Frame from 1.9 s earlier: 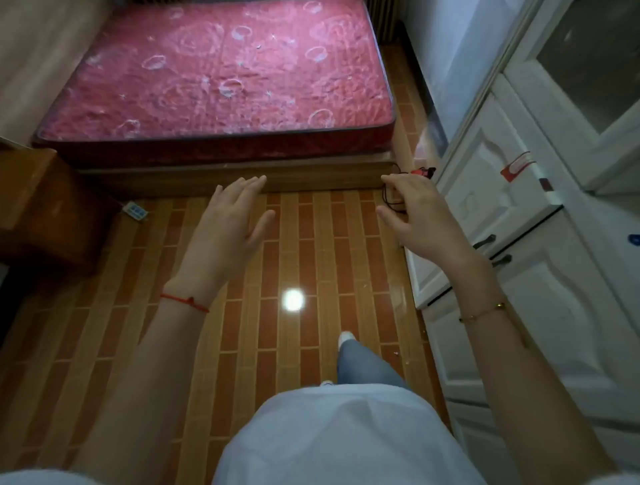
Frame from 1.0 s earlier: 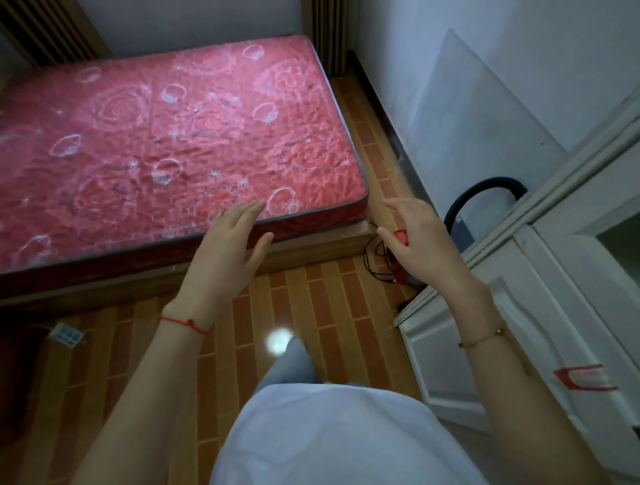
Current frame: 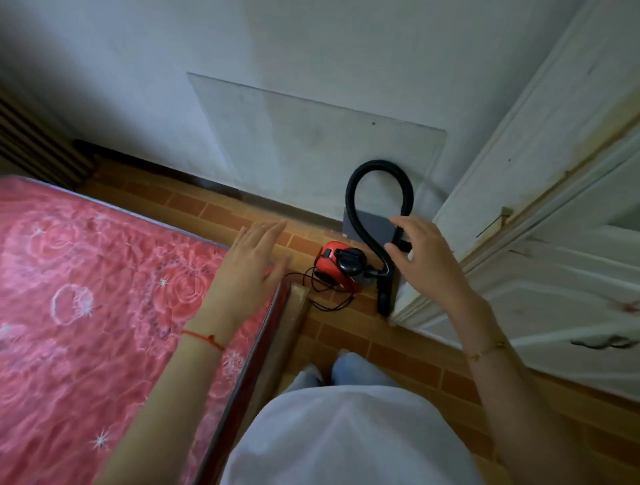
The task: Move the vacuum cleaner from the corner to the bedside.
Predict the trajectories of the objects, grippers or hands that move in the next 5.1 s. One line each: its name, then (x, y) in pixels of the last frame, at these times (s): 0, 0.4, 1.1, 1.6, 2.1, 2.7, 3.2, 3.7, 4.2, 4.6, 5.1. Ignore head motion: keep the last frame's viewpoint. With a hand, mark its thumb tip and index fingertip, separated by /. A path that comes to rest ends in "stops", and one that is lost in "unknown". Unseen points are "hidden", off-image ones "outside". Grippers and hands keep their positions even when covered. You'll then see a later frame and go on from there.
red and black vacuum cleaner with hose: (343, 266) (343, 266) (343, 266) (343, 266) (343, 266) (343, 266) (343, 266) (343, 266) (345, 265) (347, 263) (344, 251)
black power cord with plug: (322, 292) (322, 292) (322, 292) (322, 292) (322, 292) (319, 289) (319, 289) (314, 276) (322, 278) (326, 276) (323, 269)
left hand: (288, 254)/(284, 226) (310, 225)/(309, 202) (326, 247)/(331, 232) (335, 286)/(338, 277) (333, 309)/(336, 301) (331, 306)/(334, 300) (333, 309)/(336, 300) (334, 283)/(339, 274) (346, 261)/(352, 248) (347, 259)/(351, 254) (338, 246)/(350, 242)
right hand: (389, 243)/(392, 218) (396, 222)/(402, 202) (377, 232)/(395, 221) (369, 254)/(398, 241) (369, 253)/(397, 244) (372, 252)/(396, 242) (373, 252)/(397, 243) (373, 252)/(398, 241) (376, 248)/(401, 238) (382, 246)/(392, 243) (382, 227)/(387, 224)

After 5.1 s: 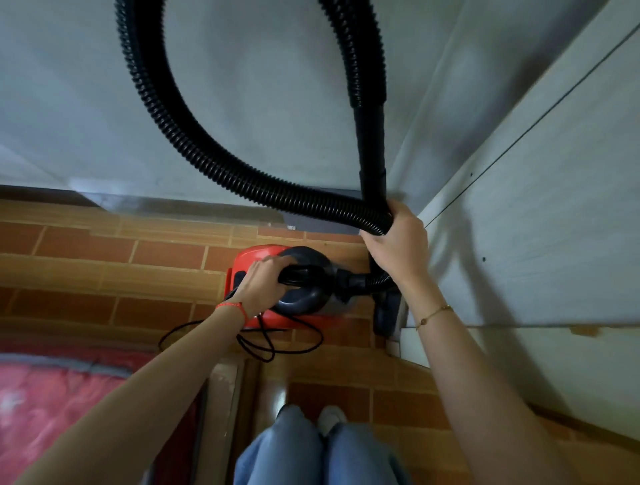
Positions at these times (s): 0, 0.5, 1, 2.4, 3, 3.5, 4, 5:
red and black vacuum cleaner with hose: (293, 285) (216, 322) outside hidden hidden hidden hidden hidden
black power cord with plug: (256, 338) outside hidden hidden hidden hidden hidden hidden
left hand: (277, 279)/(300, 262) (138, 343)/(201, 290) unknown
right hand: (363, 222)/(373, 212) (397, 63)/(438, 18) unknown

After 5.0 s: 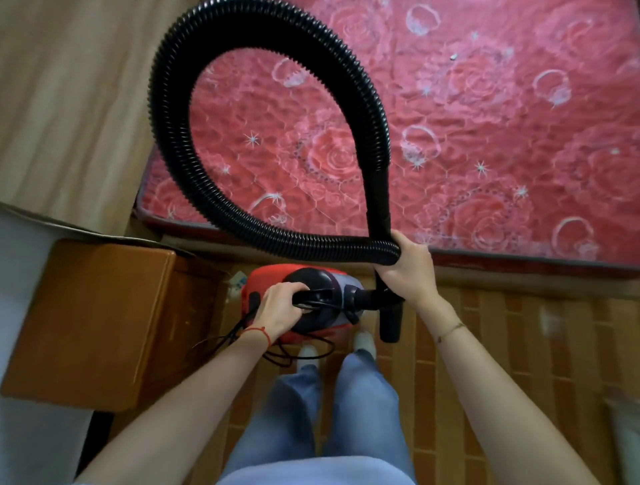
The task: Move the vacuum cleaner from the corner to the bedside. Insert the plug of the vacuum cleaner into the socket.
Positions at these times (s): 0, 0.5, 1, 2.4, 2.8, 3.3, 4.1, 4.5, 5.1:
red and black vacuum cleaner with hose: (305, 301) (316, 307) (328, 300) (330, 295) stops
black power cord with plug: (272, 350) (298, 320) (317, 305) (333, 302) (333, 302) (333, 302) (346, 326) (342, 317) (305, 301)
left hand: (298, 306)/(310, 291) (312, 309)/(322, 303) (320, 299)/(332, 291) (343, 307)/(349, 302) (345, 322)/(347, 318) (345, 341)/(344, 338) (347, 345)/(344, 347) (344, 329)/(342, 325) (314, 313)/(311, 311)
right hand: (375, 257)/(375, 233) (374, 280)/(376, 268) (375, 280)/(378, 273) (366, 285)/(389, 268) (366, 290)/(391, 270) (369, 296)/(395, 283) (373, 301)/(398, 292) (371, 313)/(381, 309) (320, 293)/(328, 294)

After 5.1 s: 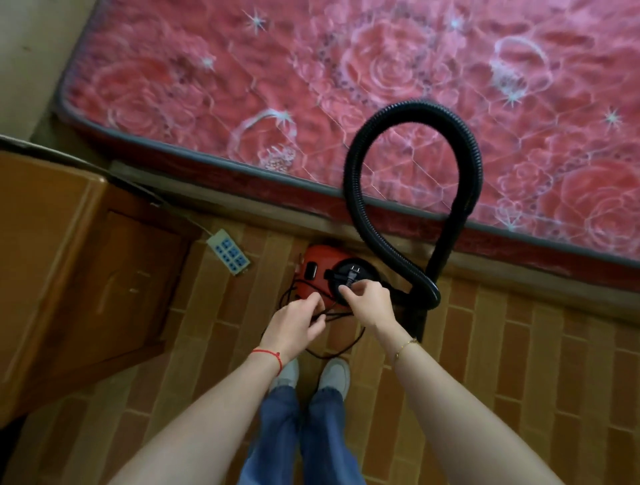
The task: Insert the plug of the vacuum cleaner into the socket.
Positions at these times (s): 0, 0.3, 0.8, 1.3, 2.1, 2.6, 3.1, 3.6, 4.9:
black power cord with plug: (332, 315) (261, 302) (217, 281) (256, 300) (283, 322) (287, 330) (288, 341) (298, 333) (298, 333)
left hand: (326, 315)/(322, 311) (265, 308)/(265, 300) (176, 276)/(183, 264) (200, 271)/(197, 251) (227, 271)/(217, 251) (222, 271)/(218, 251) (219, 266)/(219, 254) (214, 267)/(208, 247) (263, 285)/(274, 243)
right hand: (341, 283)/(351, 286) (277, 266)/(284, 273) (209, 237)/(215, 247) (223, 245)/(232, 250) (231, 260)/(237, 260) (227, 261)/(234, 256) (223, 260)/(225, 256) (217, 253)/(229, 250) (314, 290)/(339, 257)

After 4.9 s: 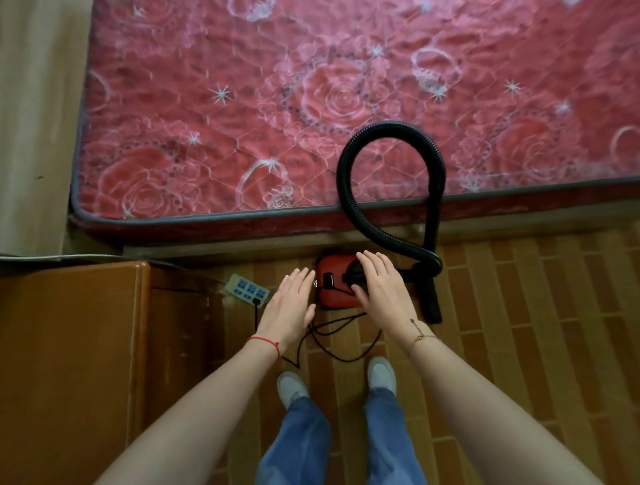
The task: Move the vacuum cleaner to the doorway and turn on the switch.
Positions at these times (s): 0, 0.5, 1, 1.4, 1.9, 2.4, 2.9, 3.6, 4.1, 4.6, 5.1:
red and black vacuum cleaner with hose: (348, 281) (348, 281) (348, 281) (356, 278) (362, 279) (422, 279) (537, 322) outside outside outside outside
black power cord with plug: (318, 335) (318, 335) (318, 335) (318, 335) (318, 335) (343, 338) (370, 338) (395, 375) (438, 463) outside outside
left hand: (316, 296)/(311, 261) (382, 282)/(378, 253) (384, 278)/(383, 257) (378, 280)/(377, 264) (380, 281)/(379, 268) (448, 283)/(450, 274) (581, 339)/(586, 331) outside outside outside outside
right hand: (355, 285)/(363, 254) (432, 273)/(448, 242) (416, 270)/(442, 230) (411, 252)/(427, 234) (430, 251)/(433, 238) (534, 266)/(547, 249) outside outside outside outside outside

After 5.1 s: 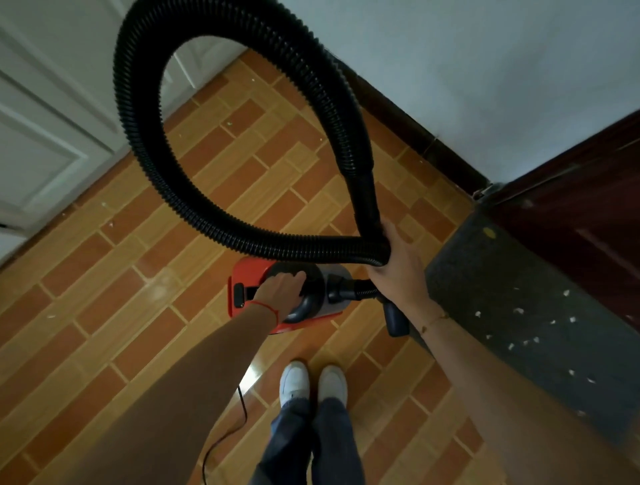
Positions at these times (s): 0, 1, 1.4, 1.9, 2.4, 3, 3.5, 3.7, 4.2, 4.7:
black power cord with plug: (228, 430) (264, 401) stops
left hand: (295, 288)/(298, 277) (310, 288)/(311, 281) (312, 291)/(311, 280) (288, 305)/(276, 276) (273, 311)/(260, 287) (266, 314)/(260, 286) (263, 295)/(266, 279) (255, 279)/(255, 260) (236, 212)/(228, 208) (244, 192)/(242, 173)
right hand: (359, 254)/(366, 223) (359, 260)/(370, 242) (347, 269)/(366, 243) (347, 245)/(359, 231) (342, 237)/(345, 233) (328, 238)/(335, 234) (323, 240)/(327, 230) (315, 226)/(321, 218) (320, 190)/(325, 181) (338, 222)/(346, 206)

